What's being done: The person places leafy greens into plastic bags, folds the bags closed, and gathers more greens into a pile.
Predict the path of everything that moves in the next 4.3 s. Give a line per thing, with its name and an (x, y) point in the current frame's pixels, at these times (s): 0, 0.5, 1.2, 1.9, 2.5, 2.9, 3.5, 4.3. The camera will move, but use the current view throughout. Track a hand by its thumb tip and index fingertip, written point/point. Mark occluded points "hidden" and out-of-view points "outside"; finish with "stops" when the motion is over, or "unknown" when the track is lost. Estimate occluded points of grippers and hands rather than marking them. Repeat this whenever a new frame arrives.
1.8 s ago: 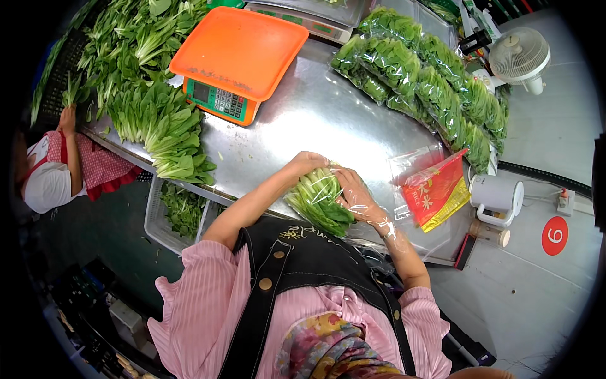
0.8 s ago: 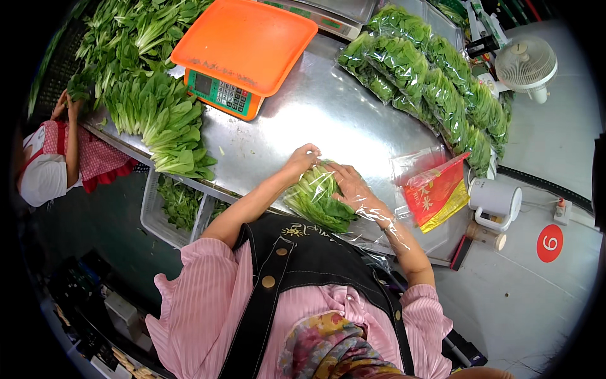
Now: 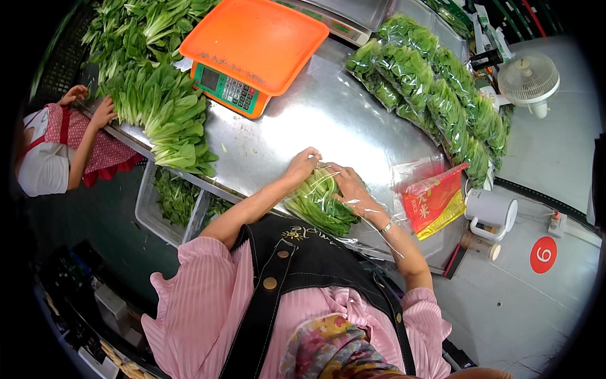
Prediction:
clear plastic bag of leafy greens: (322, 200) (322, 200) (320, 130) (324, 130) (328, 135) (328, 134) (324, 133) (327, 138)
left hand: (318, 157)/(320, 159) (319, 155)/(322, 158) (324, 85)/(320, 75) (334, 178)/(325, 180) (323, 176)/(322, 178) (307, 177)/(307, 179) (300, 182)/(301, 186) (296, 185)/(296, 188)
right hand: (332, 197)/(330, 169) (336, 203)/(338, 173) (372, 259)/(372, 255) (384, 153)/(378, 164) (370, 190)/(365, 197) (384, 196)/(377, 200) (375, 206)/(376, 210) (409, 195)/(394, 195)

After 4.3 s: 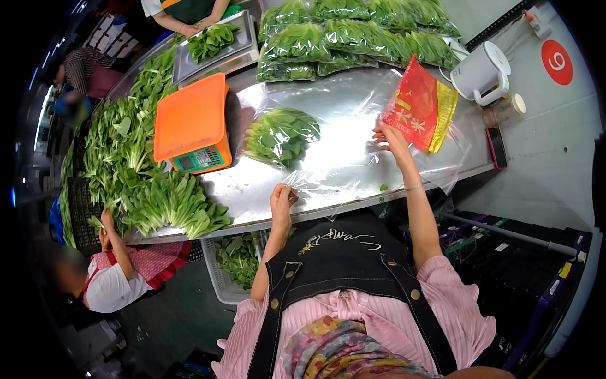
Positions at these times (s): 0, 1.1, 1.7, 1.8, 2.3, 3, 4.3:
clear plastic bag of leafy greens: (282, 137) (273, 151) (300, 167) (290, 147) (292, 151) (297, 143) (305, 140)
left hand: (288, 187)/(289, 189) (264, 198)/(260, 195) (233, 140)/(245, 144) (228, 125)/(241, 130) (256, 170)/(265, 175) (264, 132)/(268, 133) (276, 122)/(276, 122)
right hand: (381, 123)/(375, 134) (334, 157)/(333, 154) (339, 84)/(337, 92) (337, 73)/(337, 82) (326, 132)/(323, 139) (332, 114)/(323, 118) (333, 99)/(341, 99)

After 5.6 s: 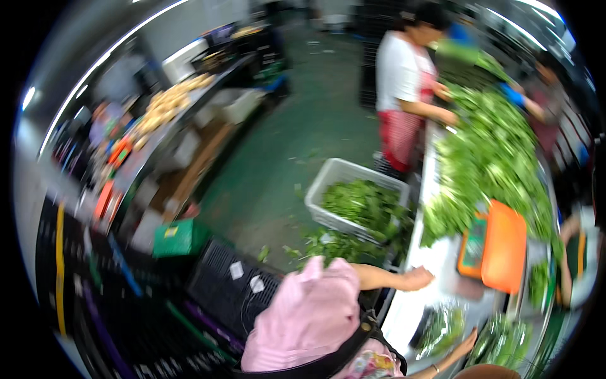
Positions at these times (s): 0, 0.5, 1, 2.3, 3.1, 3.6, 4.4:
clear plastic bag of leafy greens: (439, 331) (439, 331) (459, 333) outside outside stops
red and yellow rice bag: outside outside outside outside (420, 375) (426, 333) (426, 335)
left hand: (426, 281)/(425, 280) (432, 270)/(434, 267) (471, 305)/(465, 314) outside (434, 348)/(436, 350) (422, 291)/(422, 288) (449, 205)/(453, 188)
right hand: (474, 333)/(476, 328) (438, 355)/(437, 356) (459, 337)/(465, 346) outside (427, 376)/outside (425, 316)/(441, 314) (435, 223)/(423, 220)

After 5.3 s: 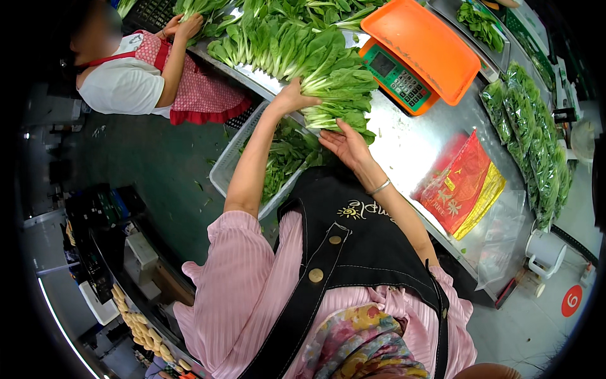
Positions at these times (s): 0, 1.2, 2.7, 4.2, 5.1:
bunch of loose bok choy: (339, 102) (344, 101) (358, 115) (361, 102) (378, 113)
left hand: (320, 101)/(302, 80) (328, 98)/(305, 74) (309, 112)/(306, 109) (342, 95)/(321, 80) (320, 107)/(315, 101)
right hand: (339, 119)/(331, 121) (340, 108)/(334, 112) (358, 117)/(353, 114) (358, 109)/(355, 108) (379, 120)/(378, 116)

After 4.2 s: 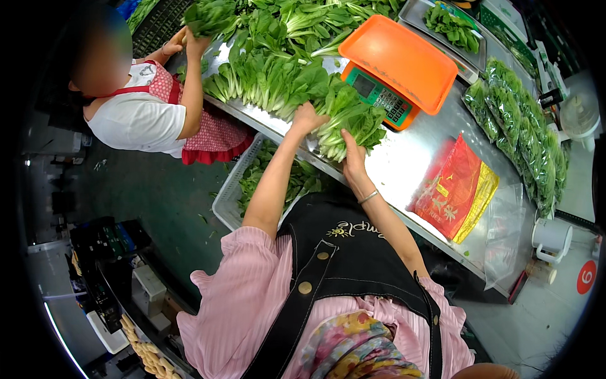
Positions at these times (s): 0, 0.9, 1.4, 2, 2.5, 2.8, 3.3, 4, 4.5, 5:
bunch of loose bok choy: (348, 125) (364, 133) (366, 131) (362, 133) (375, 137) (393, 149) (429, 151) (432, 72) (434, 78) (434, 77)
left hand: (329, 120)/(308, 108) (309, 134)/(304, 129) (316, 133)/(314, 132) (342, 131)/(328, 127) (362, 164)/(353, 141) (375, 172)/(362, 147) (404, 161)/(403, 142) (409, 73)/(403, 59) (404, 73)/(393, 56) (315, 52)/(304, 44)
right hand: (345, 132)/(343, 131) (366, 140)/(365, 136) (368, 140)/(364, 137) (361, 141)/(358, 140) (369, 151)/(368, 144) (387, 159)/(387, 150) (416, 165)/(420, 152) (434, 83)/(432, 99) (433, 94)/(432, 114) (439, 117)/(439, 123)

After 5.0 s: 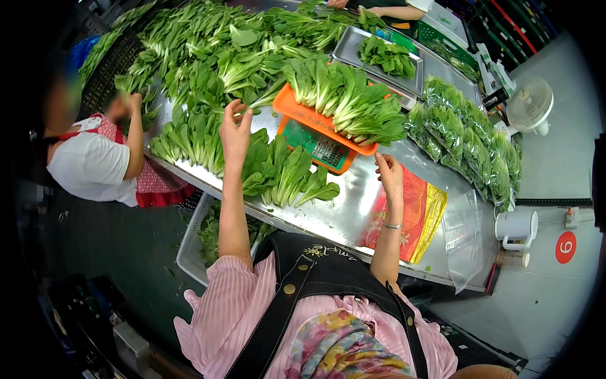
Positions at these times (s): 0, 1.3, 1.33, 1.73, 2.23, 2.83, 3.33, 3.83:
bunch of loose bok choy: (369, 114) (360, 104) (362, 105) (365, 110) (364, 109) (355, 99) (364, 107) (363, 107)
left hand: (249, 110)/(239, 102) (339, 111)/(330, 97) (339, 112)/(330, 97) (338, 106)/(333, 104) (336, 113)/(327, 109) (333, 102)/(331, 104) (334, 102)/(334, 98) (337, 117)/(335, 109)
right hand: (377, 154)/(379, 157) (372, 114)/(383, 108) (372, 116)/(384, 110) (368, 124)/(382, 118) (365, 126)/(376, 125) (355, 118)/(365, 119) (363, 133)/(365, 142) (365, 141)/(372, 159)

